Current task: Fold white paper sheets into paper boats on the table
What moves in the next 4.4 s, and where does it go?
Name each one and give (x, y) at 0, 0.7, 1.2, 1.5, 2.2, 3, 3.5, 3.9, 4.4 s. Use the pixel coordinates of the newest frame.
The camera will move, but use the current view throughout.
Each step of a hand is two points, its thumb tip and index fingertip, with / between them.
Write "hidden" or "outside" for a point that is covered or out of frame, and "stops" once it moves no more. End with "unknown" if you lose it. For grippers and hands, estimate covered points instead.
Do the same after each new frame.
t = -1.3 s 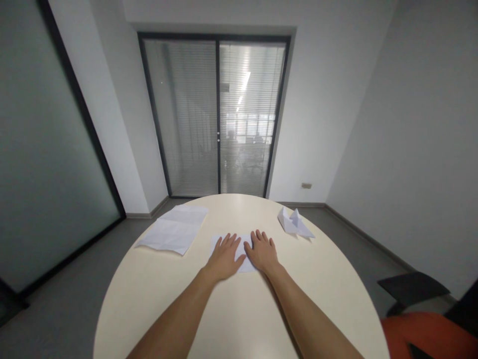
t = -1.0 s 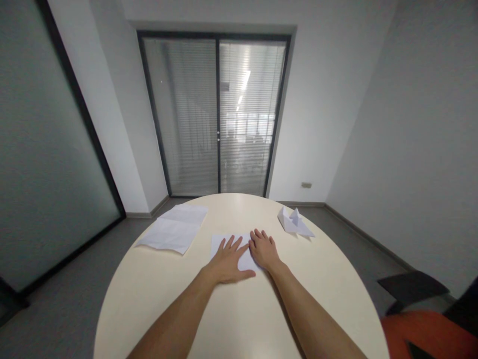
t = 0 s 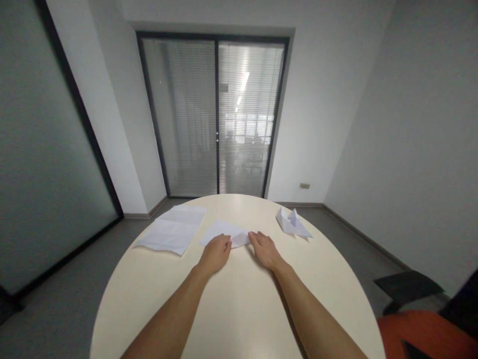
white paper sheet: (231, 236) (234, 228) (241, 228) (241, 230) (237, 233) (241, 237) (242, 242) (234, 237) (233, 236)
left hand: (230, 242)/(233, 240) (222, 228)/(224, 235) (226, 230)/(227, 232) (224, 228)/(225, 227) (222, 230)/(219, 226) (233, 247)/(239, 242) (237, 251)/(243, 244) (238, 253)/(239, 241) (231, 253)/(236, 240)
right hand: (249, 234)/(246, 235) (251, 231)/(250, 231) (259, 224)/(256, 225) (252, 230)/(252, 225) (252, 230)/(257, 222) (236, 247)/(234, 236) (248, 244)/(247, 235) (245, 244)/(242, 237) (240, 256)/(238, 242)

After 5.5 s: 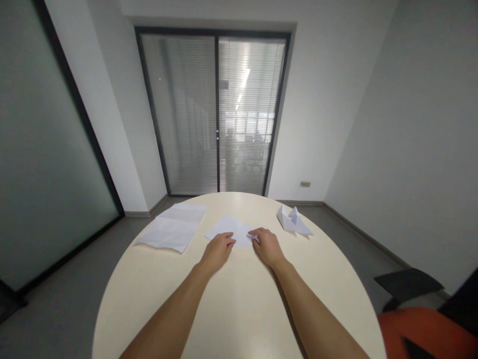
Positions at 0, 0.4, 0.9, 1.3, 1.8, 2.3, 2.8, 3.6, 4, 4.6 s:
left hand: (232, 244)/(237, 243) (238, 249)/(244, 245) (240, 251)/(245, 243) (239, 251)/(244, 242) (239, 252)/(244, 244) (240, 251)/(244, 244) (242, 256)/(248, 249) (241, 257)/(246, 247) (243, 261)/(247, 248) (245, 255)/(247, 249)
right hand: (255, 240)/(248, 234) (240, 243)/(238, 236) (246, 243)/(253, 230) (247, 242)/(251, 231) (250, 239)/(251, 233) (253, 238)/(251, 235) (252, 240)/(247, 238) (251, 241)/(245, 240) (253, 240)/(245, 238) (255, 240)/(248, 237)

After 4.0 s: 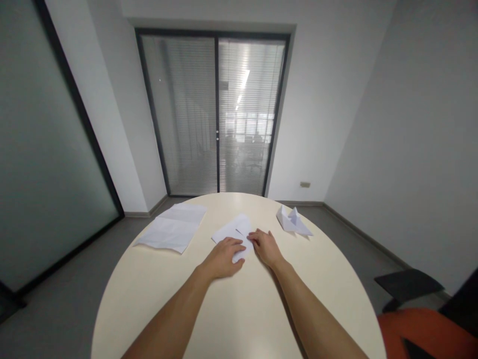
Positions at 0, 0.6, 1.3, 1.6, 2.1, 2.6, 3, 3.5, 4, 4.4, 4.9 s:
left hand: (243, 261)/(247, 249) (245, 255)/(247, 249) (228, 238)/(226, 232) (226, 242)/(229, 233) (238, 250)/(237, 237) (239, 254)/(241, 240) (236, 248)/(228, 235) (237, 248)/(232, 235) (239, 252)/(236, 237) (240, 254)/(238, 243) (241, 251)/(232, 236)
right hand: (253, 240)/(246, 238) (255, 240)/(248, 237) (245, 244)/(244, 243) (245, 249)/(240, 245) (242, 248)/(239, 237) (248, 241)/(244, 238) (242, 247)/(246, 233) (245, 244)/(242, 240) (245, 244)/(242, 235) (250, 241)/(249, 234) (251, 242)/(254, 231)

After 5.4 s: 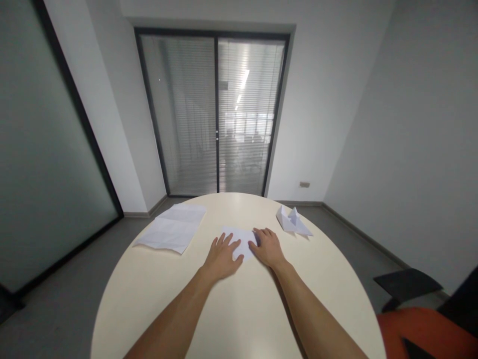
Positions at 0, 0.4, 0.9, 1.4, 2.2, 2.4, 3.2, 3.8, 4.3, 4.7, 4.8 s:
left hand: (242, 256)/(240, 241) (241, 258)/(241, 243) (242, 256)/(243, 248) (241, 255)/(242, 244) (239, 251)/(239, 239) (238, 252)/(236, 238) (241, 255)/(237, 240) (242, 254)/(239, 239) (240, 247)/(236, 240) (227, 244)/(232, 238) (226, 243)/(231, 238)
right hand: (251, 242)/(254, 229) (255, 238)/(254, 232) (254, 241)/(246, 236) (251, 242)/(243, 236) (242, 249)/(235, 239) (241, 250)/(238, 237) (242, 246)/(242, 235) (242, 243)/(238, 237) (246, 252)/(237, 241) (253, 240)/(249, 237) (254, 238)/(251, 237)

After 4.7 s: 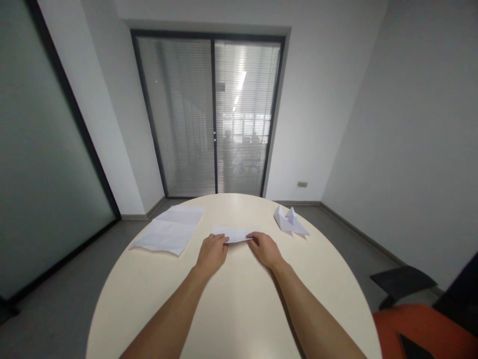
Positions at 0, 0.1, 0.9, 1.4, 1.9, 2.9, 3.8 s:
left hand: (225, 245)/(230, 239) (224, 244)/(229, 239) (225, 233)/(224, 231) (225, 238)/(224, 232) (230, 243)/(228, 249) (227, 249)/(234, 241) (236, 253)/(244, 248)
right hand: (250, 240)/(247, 238) (252, 238)/(249, 237) (261, 224)/(270, 214) (266, 229)/(271, 215) (245, 244)/(242, 237) (236, 254)/(233, 242) (244, 244)/(241, 237)

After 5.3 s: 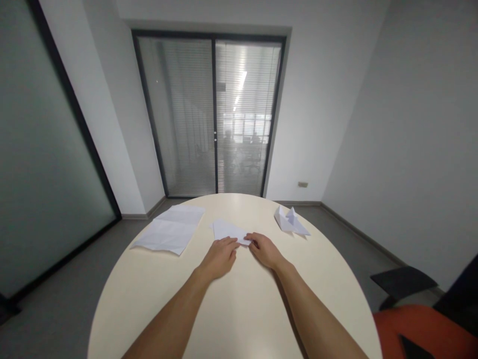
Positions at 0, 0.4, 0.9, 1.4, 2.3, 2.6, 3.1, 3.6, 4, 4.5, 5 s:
white paper sheet: (230, 235) (231, 236) (231, 236) (232, 235) (244, 238) (244, 238) (244, 239) (243, 239) (243, 241) (242, 242) (240, 244)
left hand: (234, 251)/(242, 247) (234, 251)/(240, 248) (240, 255)/(245, 248) (242, 256)/(248, 250) (234, 252)/(237, 248) (229, 249)/(232, 245) (228, 250)/(232, 246) (226, 246)/(232, 247) (226, 243)/(228, 246) (222, 242)/(223, 244) (217, 240)/(218, 243)
right hand: (251, 244)/(244, 239) (249, 241)/(247, 243) (250, 241)/(248, 241) (247, 242)/(244, 242) (251, 241)/(260, 232) stops

